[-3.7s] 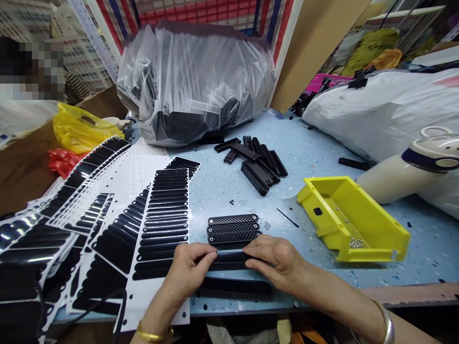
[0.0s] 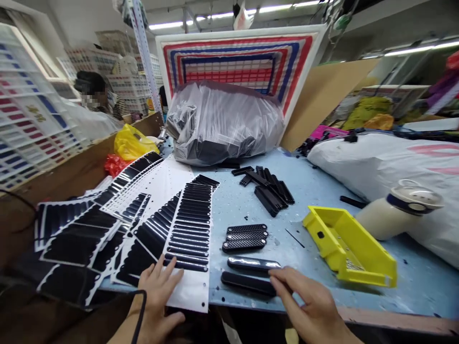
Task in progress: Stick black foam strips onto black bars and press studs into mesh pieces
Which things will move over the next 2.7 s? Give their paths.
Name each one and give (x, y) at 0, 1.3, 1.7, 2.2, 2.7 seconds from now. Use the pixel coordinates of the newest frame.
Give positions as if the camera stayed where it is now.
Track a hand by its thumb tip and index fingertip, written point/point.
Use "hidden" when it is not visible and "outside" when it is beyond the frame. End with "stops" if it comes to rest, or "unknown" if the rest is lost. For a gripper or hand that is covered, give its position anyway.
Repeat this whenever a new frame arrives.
white backing sheet of black foam strips: (191, 234) (190, 254) (186, 241) (189, 226) (189, 226)
single black foam strip: (186, 261) (186, 289) (186, 274) (226, 285) (279, 299)
left hand: (174, 297)/(184, 270) (167, 302)/(171, 298) (173, 278)/(179, 276) (161, 248)/(158, 238) (240, 262)/(230, 276)
right hand: (275, 278)/(267, 281) (189, 311)/(181, 295) (186, 266)/(186, 279) (285, 256)/(270, 243) (309, 313)/(286, 291)

